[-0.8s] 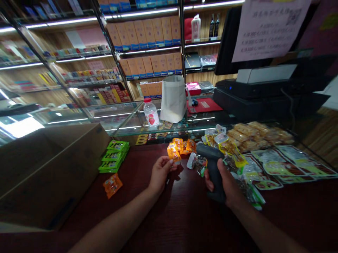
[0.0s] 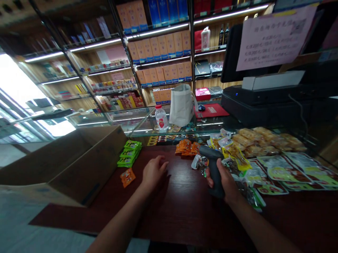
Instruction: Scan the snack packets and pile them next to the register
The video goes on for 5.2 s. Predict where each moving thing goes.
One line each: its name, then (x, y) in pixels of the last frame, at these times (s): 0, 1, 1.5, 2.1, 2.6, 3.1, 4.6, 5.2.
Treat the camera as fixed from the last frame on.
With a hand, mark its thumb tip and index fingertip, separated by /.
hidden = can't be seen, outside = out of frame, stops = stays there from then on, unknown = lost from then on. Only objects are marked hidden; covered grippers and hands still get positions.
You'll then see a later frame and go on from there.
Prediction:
dark handheld barcode scanner: (213, 167) (202, 181) (213, 173) (219, 183) (220, 183) (233, 185) hidden (231, 193)
orange snack packet: (127, 177) (188, 186) (197, 181) (182, 162) (183, 162) (181, 146) stops
green snack packet: hidden hidden hidden hidden hidden hidden (132, 151) (140, 142)
left hand: (166, 162)/(164, 158) (178, 203)/(184, 207) (192, 191)/(192, 190) (179, 169)/(179, 172) (181, 169)/(182, 173) (184, 150)/(181, 152) (138, 147)/(132, 144) (137, 140)/(141, 144)
right hand: (217, 159)/(206, 165) (190, 184)/(195, 181) (200, 174)/(205, 176) (223, 176)/(209, 185) (223, 175)/(210, 186) (237, 176)/(222, 188) unknown

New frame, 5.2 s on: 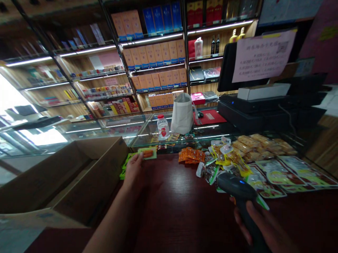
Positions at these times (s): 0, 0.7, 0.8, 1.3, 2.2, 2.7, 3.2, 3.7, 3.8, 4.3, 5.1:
dark handheld barcode scanner: (242, 202) (238, 192) (241, 191) (241, 193) (234, 207) (233, 211) (235, 214) (259, 210) (260, 212) (256, 213) hidden
green snack packet: (147, 153) (214, 208) (216, 208) (214, 194) (201, 181) (201, 181) (201, 183) (201, 191) (201, 187) (202, 187) (191, 173)
left hand: (145, 152)/(148, 154) (211, 212)/(210, 205) (207, 206)/(206, 195) (212, 202)/(208, 199) (198, 192)/(196, 189) (196, 191)/(194, 189) (195, 192)/(193, 190) (198, 184)/(194, 182) (198, 182)/(195, 179) (194, 180)/(192, 178) (164, 160)/(164, 159)
right hand: (246, 201)/(235, 209) (225, 195)/(228, 191) (227, 194)/(230, 192) (228, 195)/(232, 195) (231, 207)/(228, 216) (233, 208)/(225, 218) (236, 210)/(228, 219) (258, 204)/(251, 215) (258, 205)/(252, 223) (252, 206)/(243, 210) unknown

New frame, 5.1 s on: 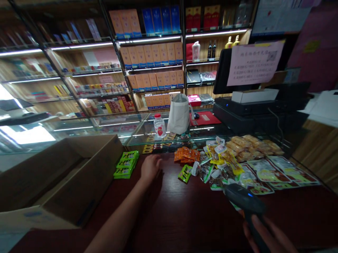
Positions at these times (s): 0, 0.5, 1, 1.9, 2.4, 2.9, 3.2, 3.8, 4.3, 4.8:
green snack packet: hidden (131, 161) (151, 153) (206, 191) (209, 197) (195, 198) (201, 191) (202, 194) (202, 201) (208, 212)
left hand: (160, 159)/(160, 158) (133, 157)/(131, 158) (144, 155)/(146, 154) (206, 210)/(206, 197) (198, 189)/(196, 194) (211, 214)/(212, 213) (200, 195)/(206, 201) (197, 195)/(195, 195) (194, 197)/(195, 197) (199, 197)/(200, 195)

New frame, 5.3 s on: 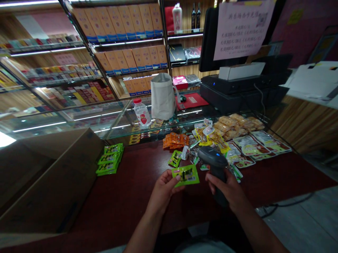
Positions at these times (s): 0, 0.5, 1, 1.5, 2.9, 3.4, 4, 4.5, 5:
dark handheld barcode scanner: (217, 169) (207, 184) (205, 187) (212, 185) hidden (209, 183) (216, 173) (220, 171) (220, 171)
green snack packet: (185, 176) (172, 165) (172, 166) (161, 158) (164, 159) stops
green snack packet: hidden hidden hidden hidden (108, 164) (134, 151) (193, 183) (196, 179) (191, 169)
left hand: (182, 176)/(178, 176) (166, 170)/(165, 170) (166, 171)/(164, 170) (157, 162)/(155, 164) (111, 160)/(108, 163) (129, 152)/(132, 153) (185, 183)/(187, 181) (187, 181)/(191, 181) (185, 177)/(182, 176)
right hand: (206, 174)/(207, 170) (203, 186)/(203, 193) (202, 190)/(202, 198) (208, 186)/(209, 195) unknown

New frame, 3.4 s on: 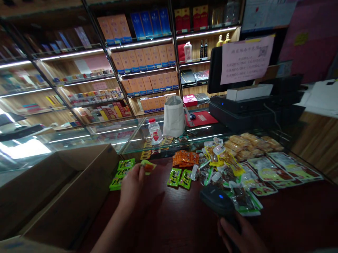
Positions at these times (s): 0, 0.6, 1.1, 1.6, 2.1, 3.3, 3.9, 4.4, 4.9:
dark handheld barcode scanner: (223, 210) (230, 199) (235, 197) (235, 197) (223, 206) (232, 210) (228, 218) (223, 219) (218, 221)
green snack packet: (147, 167) (203, 207) (207, 203) (202, 192) (196, 183) (177, 179) (181, 177) stops
green snack packet: hidden hidden hidden hidden hidden hidden hidden (128, 166) (141, 162)
left hand: (143, 168)/(146, 169) (197, 207)/(198, 204) (198, 205)/(203, 206) (196, 199)/(193, 199) (192, 194)/(188, 191) (175, 188)/(174, 187) (153, 176)/(155, 176) (133, 166)/(130, 167) (135, 163)/(139, 162)
right hand: (220, 217)/(218, 223) (219, 198)/(220, 200) (222, 198)/(226, 199) (221, 196)/(225, 199) (218, 206)/(214, 214) (229, 208)/(222, 214) (229, 220)/(219, 225) unknown

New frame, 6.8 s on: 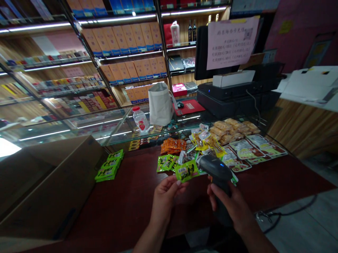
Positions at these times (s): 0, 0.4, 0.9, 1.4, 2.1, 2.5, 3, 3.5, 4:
dark handheld barcode scanner: (219, 182) (210, 192) (207, 193) (207, 194) (219, 188) (215, 189) (209, 188) (208, 191) (208, 193)
green snack packet: (187, 171) (184, 169) (183, 169) (182, 170) (169, 164) stops
green snack packet: hidden hidden hidden hidden hidden (104, 174) (104, 174) (106, 169) (120, 167)
left hand: (181, 181)/(178, 179) (179, 178)/(177, 175) (178, 179)/(175, 176) (177, 180)/(174, 176) (164, 170)/(161, 169) (168, 167)/(168, 166) (128, 164)/(126, 161) (111, 166)/(112, 169) (120, 173)/(125, 165)
right hand: (210, 183)/(209, 182) (209, 192)/(204, 203) (205, 194)/(203, 204) (205, 194)/(205, 208) (216, 186)/(212, 192) (212, 188)/(209, 196) (207, 191)/(206, 202) (206, 195)/(204, 205) (206, 195)/(204, 205)

